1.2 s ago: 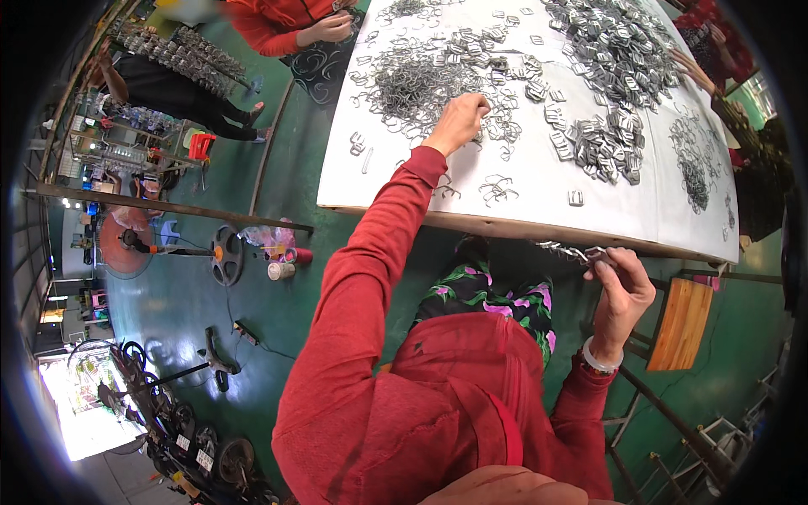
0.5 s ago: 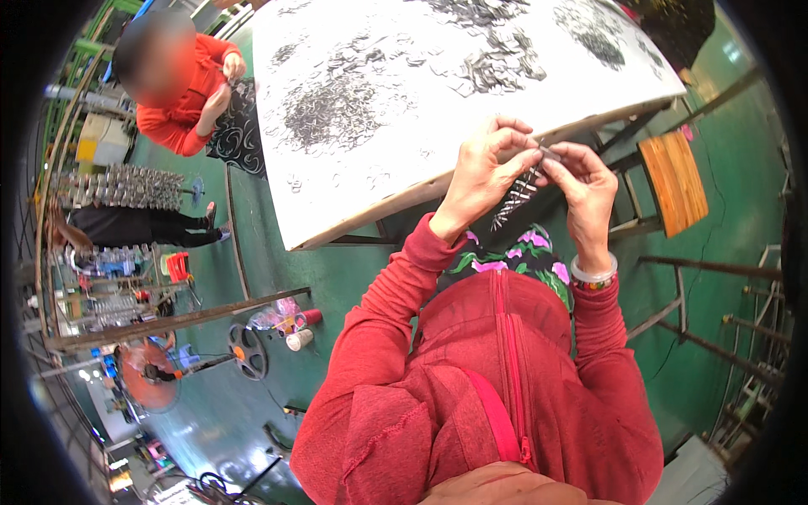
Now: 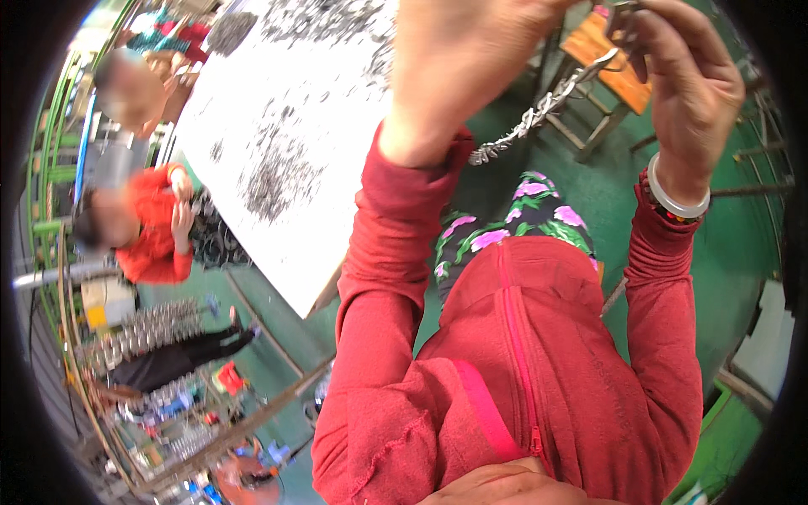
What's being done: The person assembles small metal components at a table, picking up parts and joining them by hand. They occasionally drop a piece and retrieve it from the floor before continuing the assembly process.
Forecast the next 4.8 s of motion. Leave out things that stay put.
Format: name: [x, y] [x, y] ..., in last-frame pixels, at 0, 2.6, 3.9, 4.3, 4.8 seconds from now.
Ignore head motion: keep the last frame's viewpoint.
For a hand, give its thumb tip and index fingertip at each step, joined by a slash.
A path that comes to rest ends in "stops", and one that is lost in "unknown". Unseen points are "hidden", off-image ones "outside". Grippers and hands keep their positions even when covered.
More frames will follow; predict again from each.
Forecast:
long chain of metal buckles and hooks: [540, 111] [701, 16] hidden hidden hidden
slotted metal buckle: [405, 110] [405, 110] [427, 125] hidden hidden
left hand: outside [346, 158]/[345, 156] [421, 136]/[416, 134] [417, 136]/[420, 131] [422, 120]/[423, 117]
right hand: [660, 36]/[648, 2] [713, 34]/[709, 23] [431, 132]/[426, 122] [443, 67]/[436, 68] [431, 68]/[422, 64]

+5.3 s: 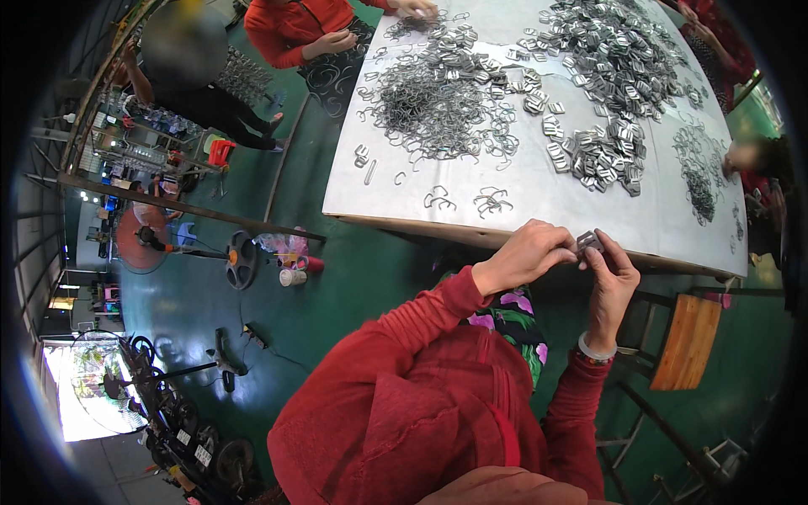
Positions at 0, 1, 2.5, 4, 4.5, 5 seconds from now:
short chain of metal buckles and hooks: [582, 246] [568, 269] [585, 256] [562, 276] [551, 276] [574, 254]
left hand: [570, 260]/[569, 250] [558, 248]/[561, 244] [572, 265]/[572, 260] [557, 266]/[560, 266] [549, 271]/[552, 266] [563, 262]/[565, 260]
right hand: [588, 252]/[595, 232] [581, 273]/[589, 259] [595, 257]/[601, 236] [590, 264]/[588, 256] [592, 169]/[600, 171] [589, 255]/[593, 243]

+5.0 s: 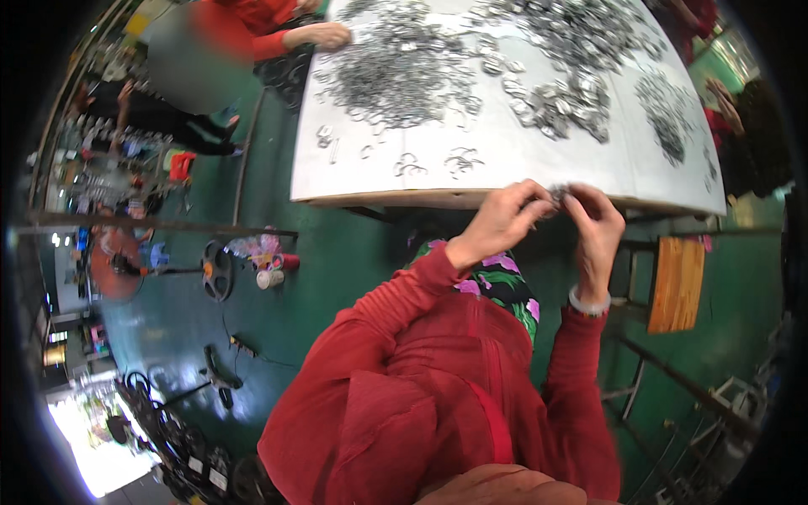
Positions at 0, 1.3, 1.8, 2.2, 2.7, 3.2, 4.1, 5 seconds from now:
short chain of metal buckles and hooks: [555, 198] [548, 216] [549, 216] [534, 215] [550, 205] [559, 206] [541, 220] [527, 245]
left hand: [546, 206]/[547, 205] [544, 199]/[542, 196] [542, 205]/[545, 204] [529, 208]/[531, 207] [546, 205]/[549, 203] [547, 215]/[546, 204] [416, 82]/[408, 78] [535, 229]/[536, 225]
right hand: [570, 198]/[572, 187] [564, 217]/[567, 211] [587, 201]/[582, 191] [555, 135]/[559, 130] [572, 185]/[574, 170] [570, 211]/[577, 198] [561, 217]/[565, 206] [544, 239]/[549, 226]

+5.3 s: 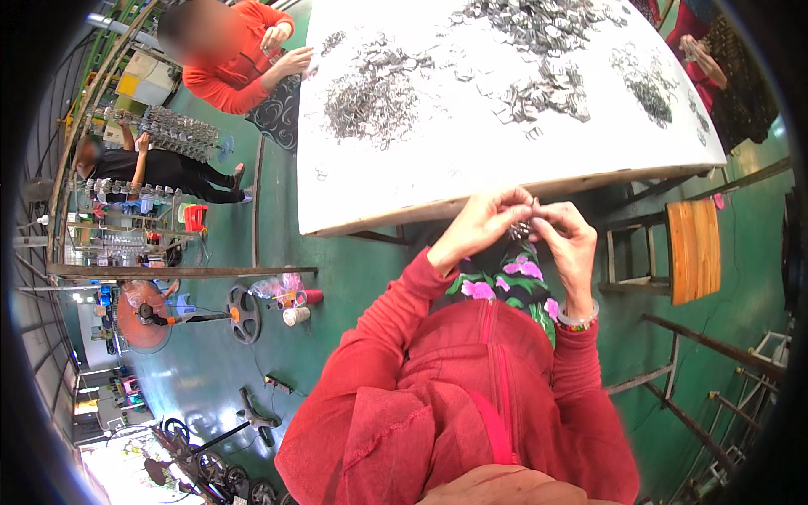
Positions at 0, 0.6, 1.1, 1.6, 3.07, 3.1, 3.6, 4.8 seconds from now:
short chain of metal buckles and hooks: [521, 227] [524, 209] [529, 195] [520, 204] [516, 209] [515, 208] [517, 204] [494, 234]
left hand: [528, 212]/[533, 212] [522, 201]/[526, 200] [524, 200]/[521, 192] [422, 136]/[414, 134] [515, 202]/[516, 195] [514, 202]/[515, 196] [517, 198]/[515, 188] [479, 164]/[485, 162]
right hand: [539, 220]/[538, 209] [547, 139]/[545, 128] [545, 190]/[549, 176] [543, 195]/[547, 181] [520, 143]/[524, 138] [521, 151]/[523, 146] [538, 180]/[537, 163] [533, 203]/[533, 190]

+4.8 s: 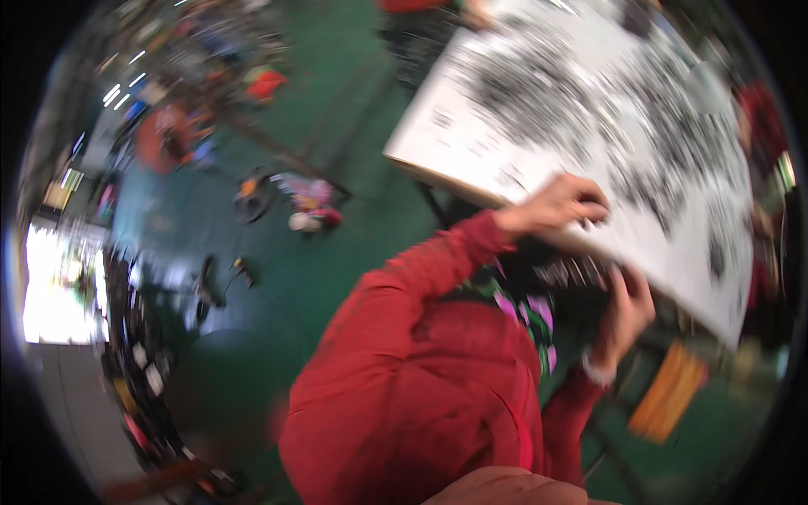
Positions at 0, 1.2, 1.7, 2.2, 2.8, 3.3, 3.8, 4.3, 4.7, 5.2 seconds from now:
short chain of metal buckles and hooks: [571, 271] [600, 274] [607, 269] [589, 272] [602, 262] [603, 277] [594, 270] [601, 278] [595, 283] [600, 272]
left hand: [603, 213]/[605, 215] [595, 260]/[598, 257] [595, 261]/[598, 258] [565, 237]/[576, 218] [543, 146]/[538, 139] [535, 115]/[541, 110] [605, 244]/[605, 244] [607, 263]/[613, 265] [591, 276]/[593, 272] [601, 265]/[607, 264]
right hand: [615, 270]/[620, 260] [660, 232]/[664, 234] [617, 270]/[626, 251] [605, 276]/[615, 265] [610, 270]/[619, 258] [615, 273]/[623, 262] [610, 276]/[620, 263] [623, 278]/[626, 268] [670, 219]/[677, 215] [646, 243]/[648, 234]

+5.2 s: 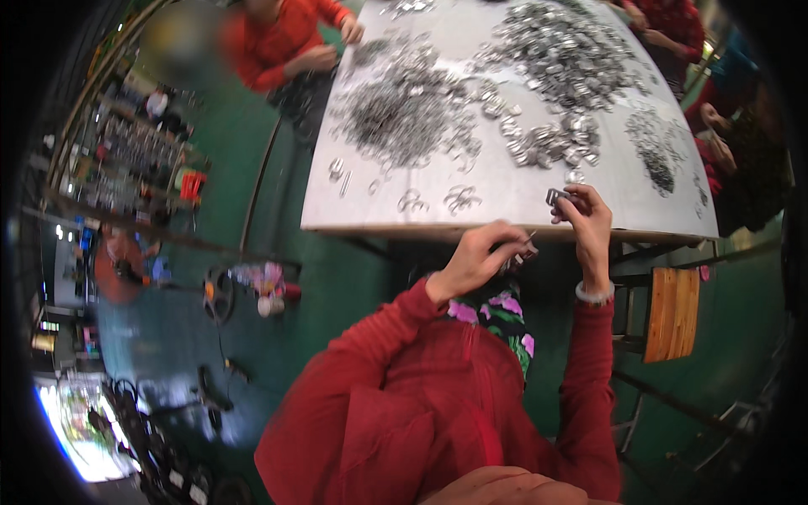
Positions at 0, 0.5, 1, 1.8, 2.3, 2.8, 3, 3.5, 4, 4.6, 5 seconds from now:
short chain of metal buckles and hooks: [518, 255] [521, 241] [508, 240] [497, 255] [517, 251] [524, 246] [522, 244] [521, 242] [510, 235] stops
left hand: [517, 248]/[522, 244] [513, 248]/[515, 239] [440, 141]/[439, 137] [507, 235]/[509, 231] [521, 237]/[522, 229] [522, 240]/[526, 236] [519, 241]/[524, 236] [522, 241]/[523, 236] [442, 160]/[438, 163] [441, 135]/[438, 135] [517, 223]/[516, 211]
right hand: [562, 200]/[561, 190] [541, 235]/[544, 220] [519, 241]/[521, 228] [525, 245]/[530, 231] [531, 245]/[534, 232] [566, 171]/[573, 165] [580, 181]/[580, 172] [545, 232]/[551, 217] [529, 233]/[536, 222] [529, 221]/[533, 209] [532, 223]/[536, 210]

